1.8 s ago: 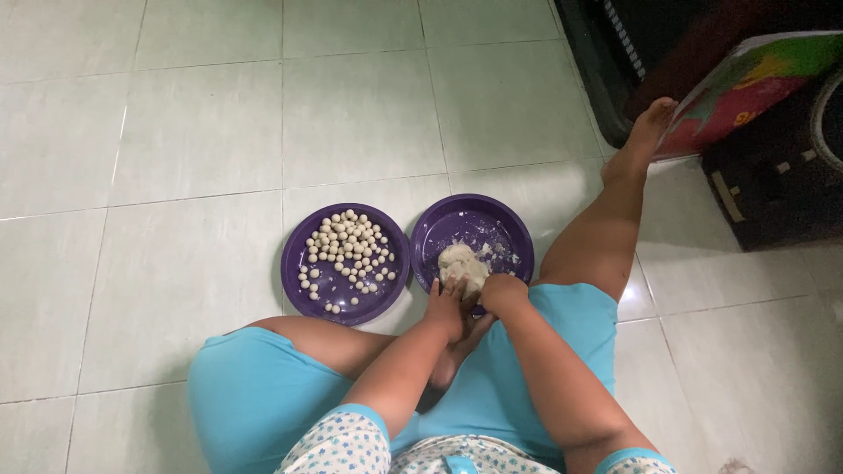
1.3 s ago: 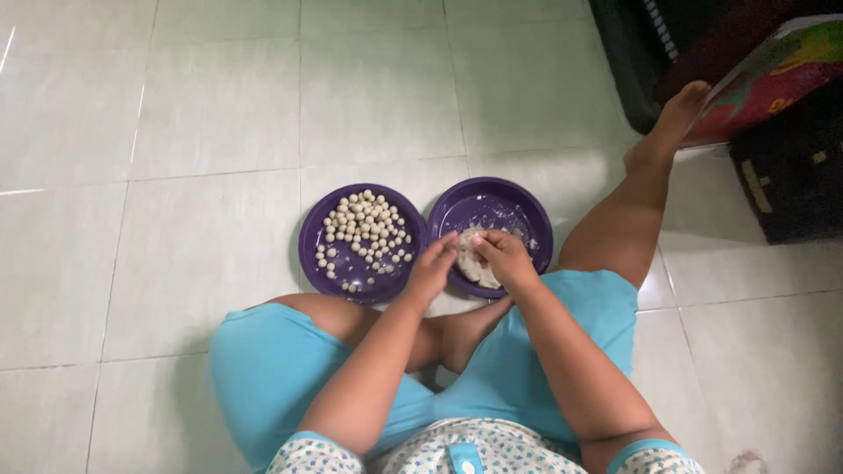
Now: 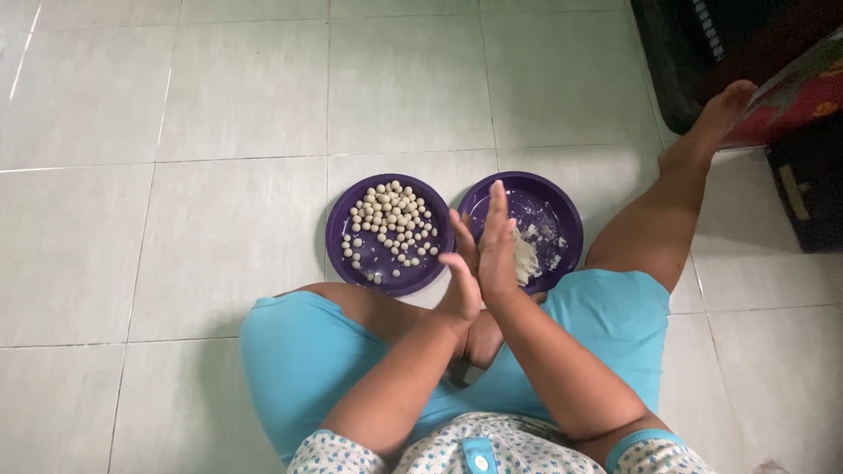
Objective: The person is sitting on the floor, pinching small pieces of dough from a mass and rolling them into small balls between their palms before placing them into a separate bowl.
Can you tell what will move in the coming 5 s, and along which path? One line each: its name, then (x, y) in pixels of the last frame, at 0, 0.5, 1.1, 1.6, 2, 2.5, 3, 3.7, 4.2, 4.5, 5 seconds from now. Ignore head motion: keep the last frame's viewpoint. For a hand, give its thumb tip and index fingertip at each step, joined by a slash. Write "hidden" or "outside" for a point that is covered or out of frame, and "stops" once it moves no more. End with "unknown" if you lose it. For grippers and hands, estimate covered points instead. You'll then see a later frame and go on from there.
left hand: (461, 239)/(459, 211) (459, 244)/(456, 210) (459, 260)/(459, 222) (476, 252)/(464, 213) (410, 241)/(437, 205) (463, 244)/(447, 212) (424, 257)/(440, 208) (434, 258)/(448, 208) (420, 255)/(445, 205) (414, 256)/(445, 206) (423, 263)/(458, 212)
right hand: (513, 223)/(501, 189) (505, 234)/(501, 193) (504, 237)/(492, 194) (520, 244)/(491, 199) (496, 263)/(475, 216) (484, 265)/(469, 220) (502, 259)/(480, 213) (522, 245)/(495, 199) (498, 241)/(479, 205) (481, 252)/(476, 222) (480, 255)/(468, 228)

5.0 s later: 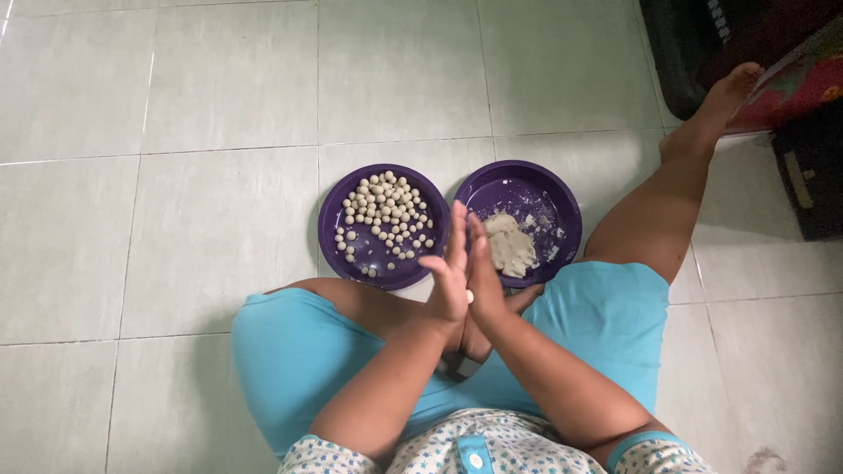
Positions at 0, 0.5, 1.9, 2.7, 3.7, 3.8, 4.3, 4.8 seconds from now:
small dough ball: (469, 296) (471, 293) (471, 284) (465, 277) (475, 270) (475, 267) hidden hidden
left hand: (420, 258)/(456, 203) (420, 242)/(443, 197) (441, 246)/(450, 206) (410, 241)/(443, 197) (422, 257)/(462, 205) (419, 256)/(455, 204) (410, 247)/(405, 240) (479, 263)/(463, 254)
right hand: (479, 247)/(467, 219) (496, 232)/(481, 206) (487, 229)/(485, 202) (506, 226)/(463, 206) (491, 231)/(457, 231) (487, 229)/(454, 233) (420, 242)/(420, 231) (536, 233)/(542, 224)

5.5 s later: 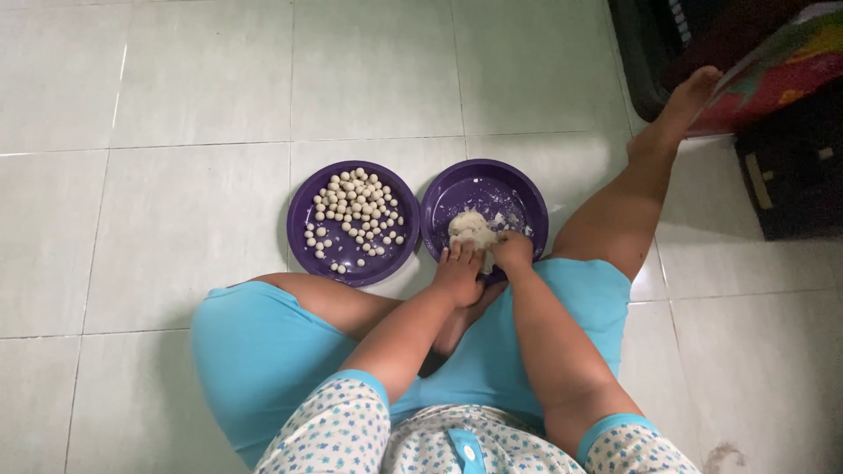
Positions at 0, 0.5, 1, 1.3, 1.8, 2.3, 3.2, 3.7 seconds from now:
left hand: (482, 283)/(478, 251) (479, 289)/(481, 263) (479, 289)/(484, 264) (480, 288)/(484, 264) (469, 290)/(479, 266) (475, 290)/(480, 261) (376, 218)/(432, 208) (406, 224)/(439, 204)
right hand: (495, 243)/(503, 237) (497, 244)/(499, 240) (503, 251)/(505, 245) (504, 251)/(504, 257) (495, 261)/(498, 266) (494, 236)/(488, 242) (428, 262)/(427, 264) (441, 241)/(437, 202)

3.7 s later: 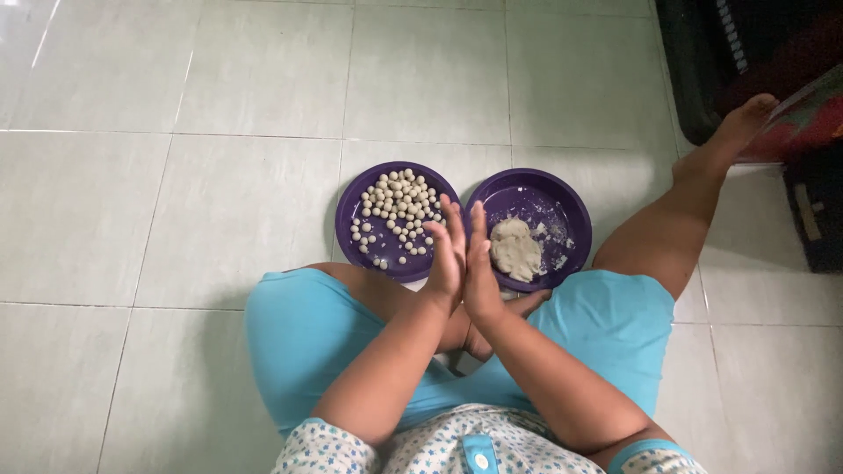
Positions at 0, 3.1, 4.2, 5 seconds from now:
left hand: (446, 220)/(477, 204) (450, 243)/(460, 204) (435, 240)/(455, 200) (456, 240)/(467, 213)
right hand: (484, 237)/(480, 200) (514, 238)/(505, 206) (503, 240)/(503, 215) (497, 234)/(502, 209)

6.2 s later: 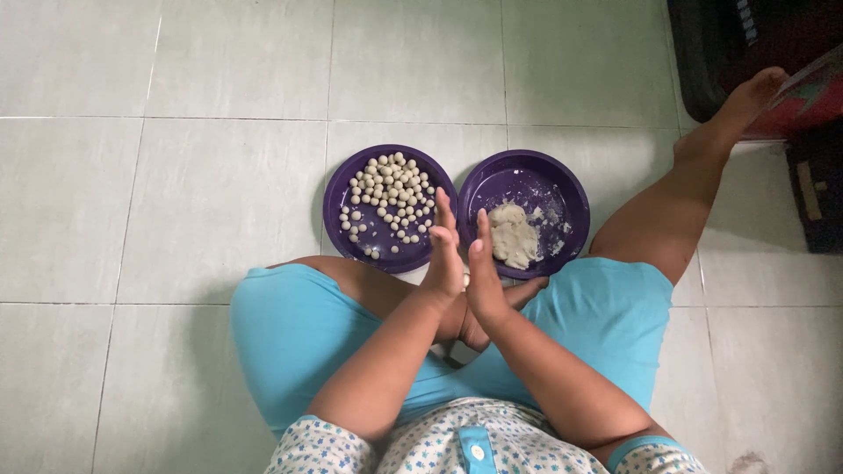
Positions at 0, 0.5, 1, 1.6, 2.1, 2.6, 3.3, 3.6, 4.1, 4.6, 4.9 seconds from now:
small dough ball: (465, 279) hidden hidden (470, 257) hidden hidden hidden hidden hidden hidden hidden
left hand: (448, 229)/(444, 191) (449, 229)/(439, 195) (462, 230)/(442, 196) (420, 236)/(442, 208) (396, 224)/(389, 220) (467, 242)/(452, 224) (489, 269)/(483, 245) stops
right hand: (481, 238)/(489, 207) (476, 240)/(489, 208) (474, 241)/(481, 208) (477, 216)/(477, 197) (424, 220)/(426, 210) (462, 229)/(460, 223) (523, 240)/(536, 232) (527, 235)/(539, 230) (533, 239)/(536, 239) stops

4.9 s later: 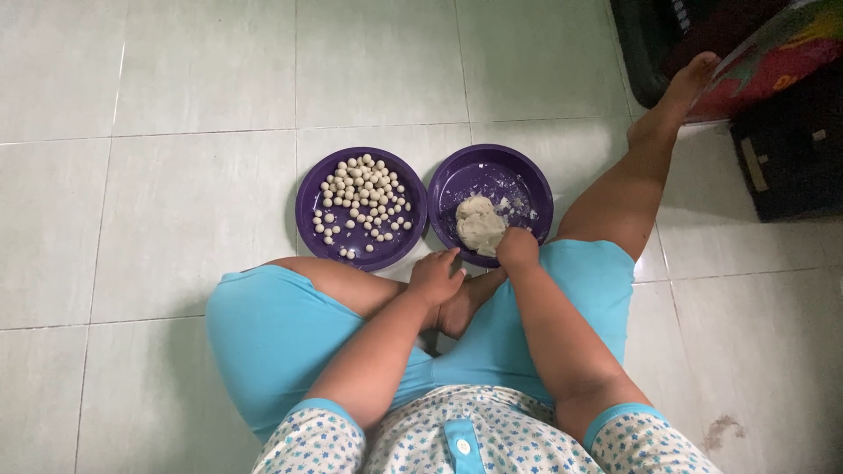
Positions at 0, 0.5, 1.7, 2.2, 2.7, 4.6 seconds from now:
small dough ball: hidden hidden (432, 255) hidden hidden (459, 264)
left hand: (462, 270)/(456, 250) (463, 264)/(454, 245) (402, 206)/(448, 201) (414, 217)/(458, 203) (441, 216)/(434, 193) (415, 239)/(439, 188)
right hand: (503, 239)/(508, 239) (509, 244)/(511, 243) (437, 258)/(443, 254) (472, 206)/(458, 189) (495, 210)/(481, 172) (519, 213)/(490, 174)

